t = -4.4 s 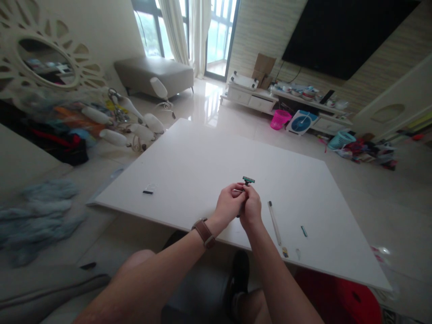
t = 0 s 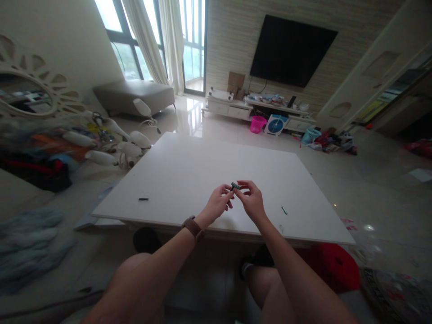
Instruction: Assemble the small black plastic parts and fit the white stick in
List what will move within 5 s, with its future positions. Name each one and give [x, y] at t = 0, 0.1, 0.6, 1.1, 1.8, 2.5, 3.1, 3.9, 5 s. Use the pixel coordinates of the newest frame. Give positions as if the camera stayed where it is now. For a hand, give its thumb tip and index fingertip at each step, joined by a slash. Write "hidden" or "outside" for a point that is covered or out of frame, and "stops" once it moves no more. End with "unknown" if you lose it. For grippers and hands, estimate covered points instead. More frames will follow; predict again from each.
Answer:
black razor handle: [228, 191] [228, 191] [224, 187] [218, 187] [196, 197] [195, 199] [195, 201] hidden hidden
green and black razor head: [236, 185] [236, 187] [233, 185] [234, 186] [236, 188] [231, 194] [224, 189] [221, 183] [222, 187]
white toothbrush: [260, 206] [260, 206] [260, 206] [260, 206] [260, 206] [260, 206] [255, 199] [248, 188] [237, 188]
left hand: [235, 192]/[234, 192] [234, 193]/[233, 193] [229, 190]/[229, 192] [220, 190]/[221, 190] [194, 202]/[193, 200] [205, 199]/[204, 194] [226, 190]/[224, 191] [223, 184]/[221, 183] [222, 187]/[223, 187]
right hand: [235, 188]/[237, 183] [233, 189]/[234, 187] [231, 187]/[230, 186] [232, 188]/[232, 186] [233, 191]/[233, 188] [229, 199]/[230, 197] [238, 204]/[241, 195] [249, 192]/[248, 195] [239, 190]/[239, 194]

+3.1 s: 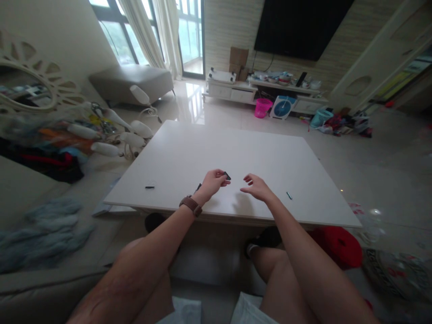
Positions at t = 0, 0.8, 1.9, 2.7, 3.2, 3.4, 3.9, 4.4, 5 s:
white toothbrush: [258, 181] [250, 174] [238, 174] [239, 173] [236, 177] [240, 172] [236, 176] [238, 173] [240, 173]
right hand: [242, 189]/[245, 182] [253, 178]/[251, 181] [242, 176]/[242, 180] stops

